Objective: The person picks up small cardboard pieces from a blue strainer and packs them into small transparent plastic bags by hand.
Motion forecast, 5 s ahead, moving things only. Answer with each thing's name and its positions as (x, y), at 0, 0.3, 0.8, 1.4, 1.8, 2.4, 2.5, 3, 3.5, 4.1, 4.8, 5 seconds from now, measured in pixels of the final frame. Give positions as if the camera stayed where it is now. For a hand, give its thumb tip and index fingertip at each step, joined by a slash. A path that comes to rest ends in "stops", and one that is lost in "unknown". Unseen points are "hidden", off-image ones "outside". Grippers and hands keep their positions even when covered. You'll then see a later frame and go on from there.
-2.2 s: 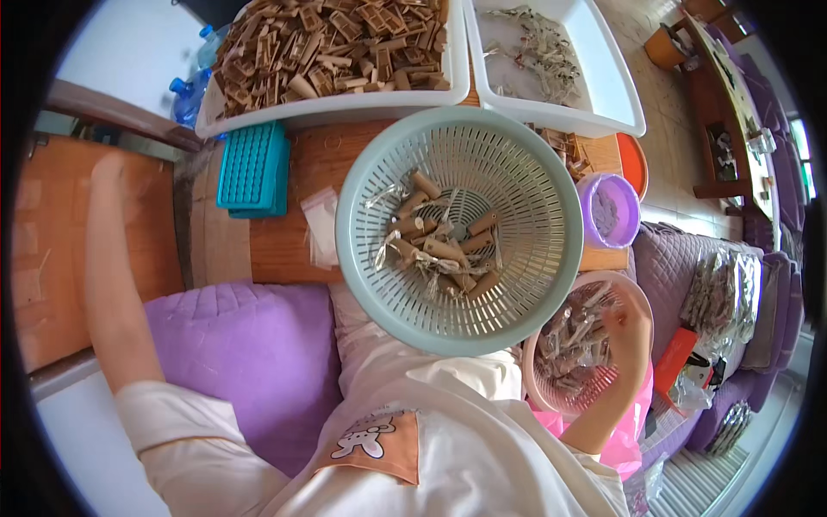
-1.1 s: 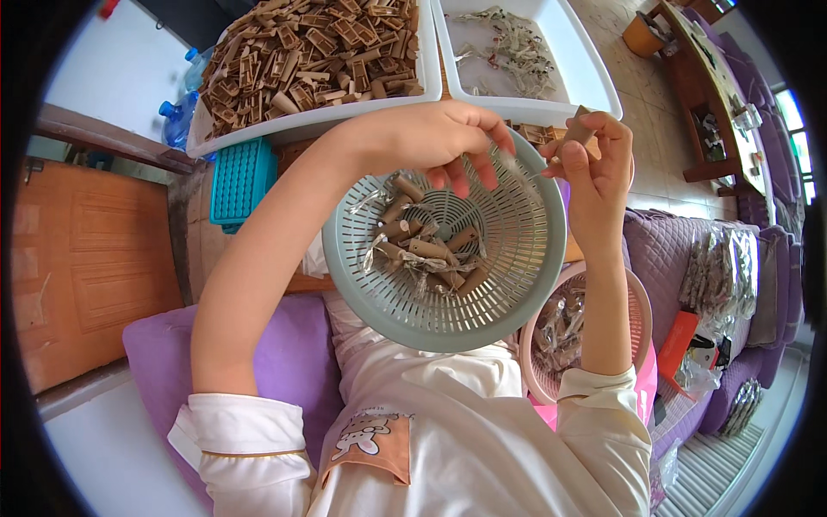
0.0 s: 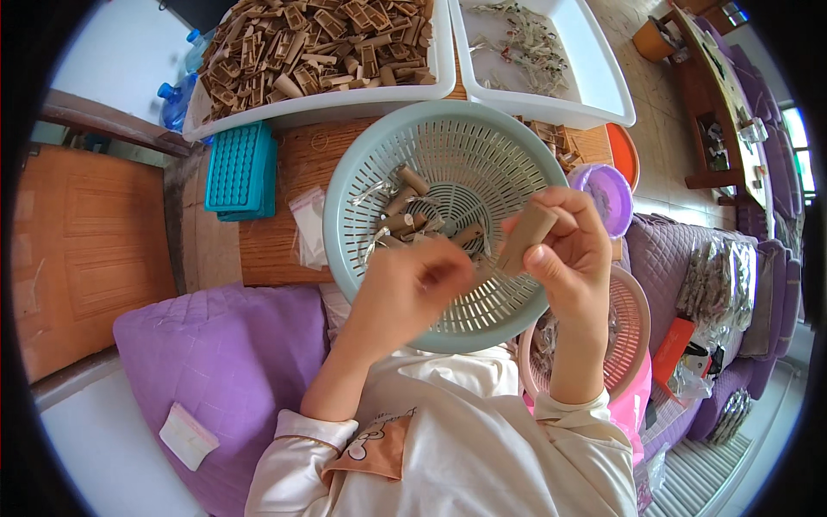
brown cardboard piece with string: (526, 238) (475, 283) (464, 298) (488, 291) (451, 309) (471, 271) (474, 263) (474, 248) (436, 251) (481, 237) stops
left hand: (462, 284)/(465, 272) (449, 274)/(451, 264) (427, 258)/(422, 249) (447, 301)/(435, 285) (437, 288)/(430, 275) (392, 272)/(386, 267) (392, 277)/(387, 271) (386, 295)/(378, 287) (405, 303)/(400, 295) (306, 218)/(292, 224) (301, 230)/(294, 235) (301, 232)/(291, 231)
right hand: (527, 249)/(536, 190) (485, 251)/(463, 217) (486, 280)/(451, 242) (478, 254)/(470, 211) (451, 302)/(447, 229) (479, 278)/(445, 243) (481, 276)/(446, 235) (481, 254)/(452, 211) (438, 269)/(432, 217) (488, 247)/(477, 223) stops

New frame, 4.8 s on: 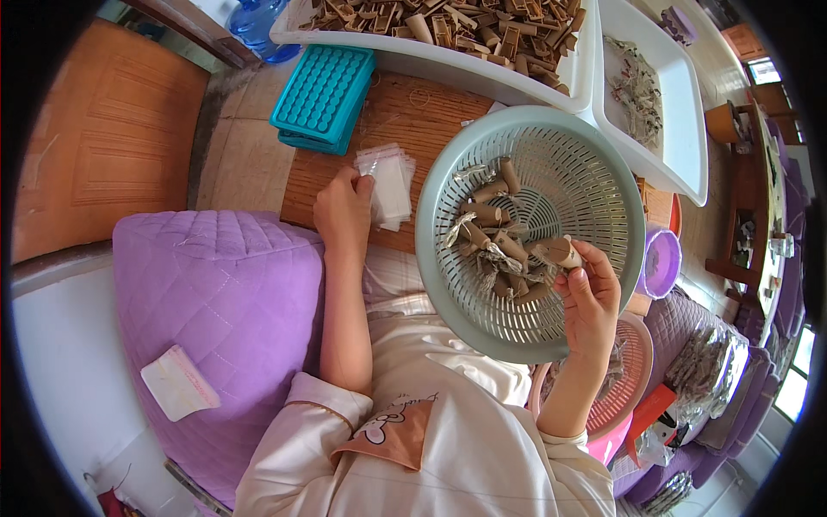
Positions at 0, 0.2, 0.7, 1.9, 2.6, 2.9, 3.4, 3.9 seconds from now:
brown cardboard piece with string: (557, 252) (558, 250) (527, 250) (510, 306) (532, 323) (537, 323) (544, 323) (555, 332)
small clear plastic bag: (384, 178) (384, 179) (480, 255) (538, 293) (557, 317) (540, 285) (567, 321) (578, 331)
left hand: (367, 180)/(357, 183) (375, 183)/(362, 178) (465, 284)/(436, 242) (524, 308)/(523, 264) (531, 279)/(536, 249) (505, 246)/(511, 245) (541, 285)/(535, 268) (529, 286)/(536, 281)
right hand: (574, 266)/(572, 243) (575, 265)/(574, 240) (539, 269)/(559, 237) (533, 325)/(542, 289) (535, 287)/(534, 251) (526, 300)/(527, 277) (586, 299)/(560, 271) (607, 292)/(590, 322)

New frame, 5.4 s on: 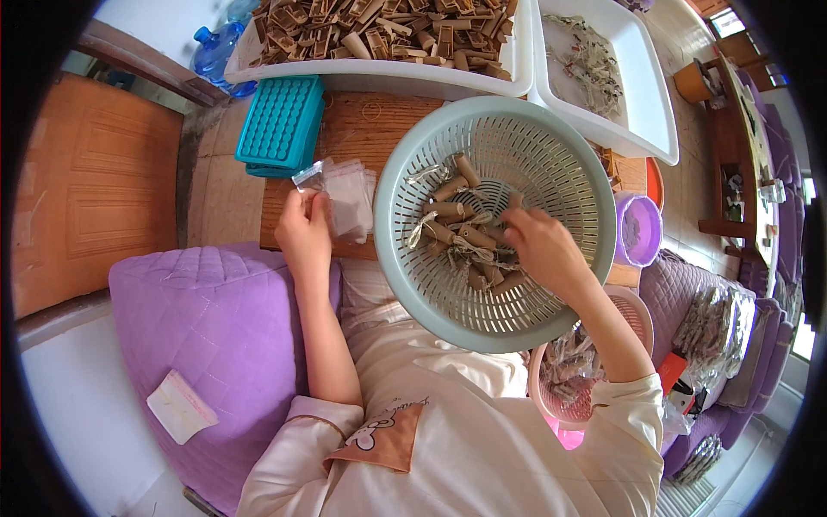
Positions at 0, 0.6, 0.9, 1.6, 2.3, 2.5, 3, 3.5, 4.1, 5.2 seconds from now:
brown cardboard piece with string: (513, 207) (530, 200) (543, 192) (549, 220) stops
brown cardboard piece with string: (468, 171) (468, 171) (468, 171) (481, 146) (495, 240) (531, 211) (553, 249) (521, 267) hidden hidden
small clear plastic bag: (326, 191) (473, 243) (438, 244) (421, 236) (468, 257) (460, 242) (486, 266) (478, 282) (489, 305) (492, 281)
left hand: (323, 195)/(318, 197) (473, 252)/(458, 203) (432, 245)/(425, 205) (403, 244)/(408, 196) (462, 257)/(447, 229) (464, 263)/(436, 225) (481, 294)/(466, 249) (498, 313)/(490, 245) (493, 283)/(480, 223) (473, 257)/(486, 237)
right hand: (511, 238)/(510, 226) (531, 221)/(538, 216) (552, 201)/(558, 194) (481, 159)/(473, 148) (492, 251)/(486, 220) (530, 230)/(528, 196) (559, 270)/(570, 240) (537, 275)/(535, 245) (486, 311)/(494, 266) (486, 274)/(479, 246)

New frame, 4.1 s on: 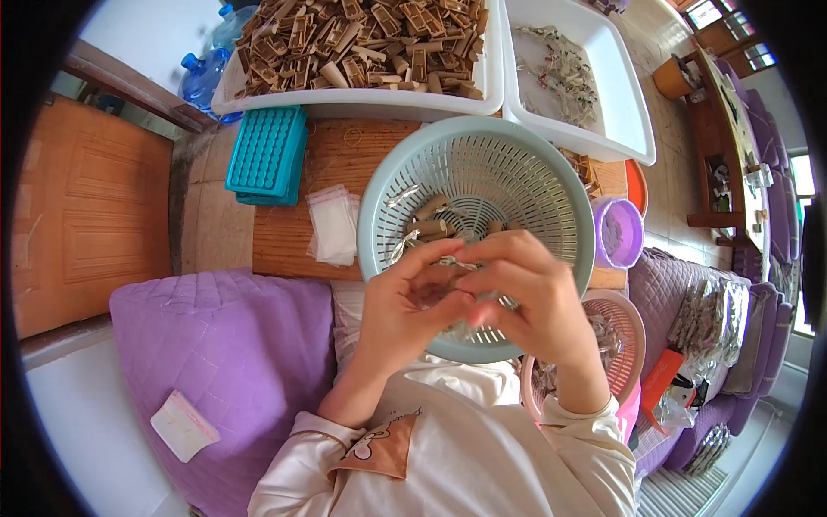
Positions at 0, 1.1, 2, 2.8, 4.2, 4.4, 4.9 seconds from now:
small clear plastic bag: (463, 317) (464, 293) (466, 291) (483, 306) hidden hidden hidden
brown cardboard piece with string: (430, 207) (430, 207) (430, 207) (430, 207) (429, 211) (431, 210) (498, 190)
left hand: (471, 296)/(456, 240) (450, 273)/(460, 253) (468, 283)/(452, 277) (460, 277)/(450, 283) (322, 229)/(304, 228) (315, 228)/(307, 231) (304, 224)/(301, 228)
right hand: (464, 323)/(468, 280) (465, 288)/(456, 262) (475, 285)/(468, 269) (503, 286)/(478, 272) (436, 211)/(438, 208) (432, 213)/(439, 214) (497, 183)/(500, 163)

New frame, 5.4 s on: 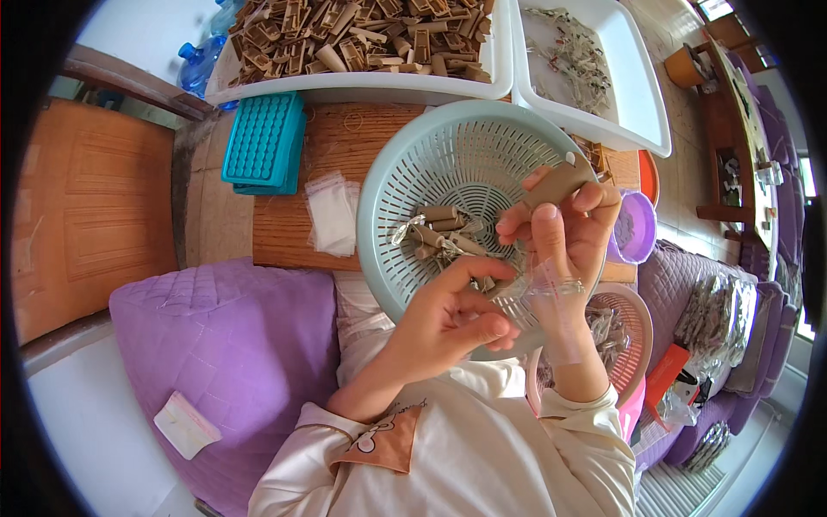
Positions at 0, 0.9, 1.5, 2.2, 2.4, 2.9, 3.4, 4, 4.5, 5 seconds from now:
brown cardboard piece with string: (558, 185) (557, 288) (535, 234) (507, 228) (485, 263) (589, 224) (531, 265) (465, 296) (462, 284) (478, 273)
small clear plastic bag: (549, 308) (493, 280) (527, 344) (507, 316) (488, 303) (472, 245) (491, 269) (456, 298) (480, 274) (500, 261)
left hand: (506, 321)/(504, 271) (431, 291)/(435, 283) (483, 335)/(476, 320) (483, 314)/(479, 299) (467, 288)/(455, 273) (452, 275)/(428, 236) (463, 297)/(451, 257) (484, 310)/(477, 270) (473, 279)/(477, 248) (489, 286)/(486, 238)
right hand: (545, 210)/(578, 195) (545, 318)/(558, 266) (515, 252)/(542, 211) (509, 254)/(516, 190) (505, 270)/(487, 235) (584, 243)/(596, 211) (543, 278)/(556, 241) (492, 299)/(482, 274) (488, 294)/(498, 225) (516, 246)/(496, 236)

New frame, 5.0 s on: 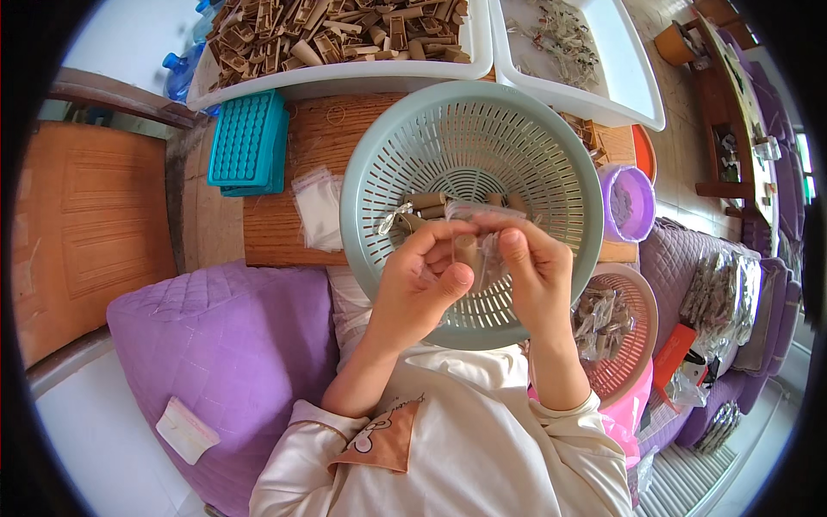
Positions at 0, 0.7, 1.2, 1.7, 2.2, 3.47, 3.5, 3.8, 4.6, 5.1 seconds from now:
brown cardboard piece with string: (467, 258) (517, 250) (496, 283) hidden hidden (486, 323) (489, 325) (516, 350) hidden hidden
small clear plastic bag: (482, 243) (536, 233) (509, 269) (500, 281) (486, 285) (498, 317) (499, 317) (526, 341) hidden hidden
left hand: (476, 271)/(471, 221) (498, 284)/(495, 234) (492, 307)/(461, 290) (489, 304)/(483, 284) (470, 266)/(478, 262) (468, 282)/(468, 284) (475, 284)/(471, 288) (487, 300)/(487, 295) (310, 210)/(283, 212) (309, 214)/(291, 215)
right hand: (504, 227)/(483, 218) (565, 226)/(538, 213) (532, 253)/(518, 230) (506, 270)/(495, 248) (483, 306)/(483, 288) (520, 307)/(496, 290) (522, 308)/(496, 292) (565, 291)/(535, 309) (533, 259)/(533, 239) (461, 266)/(457, 241)

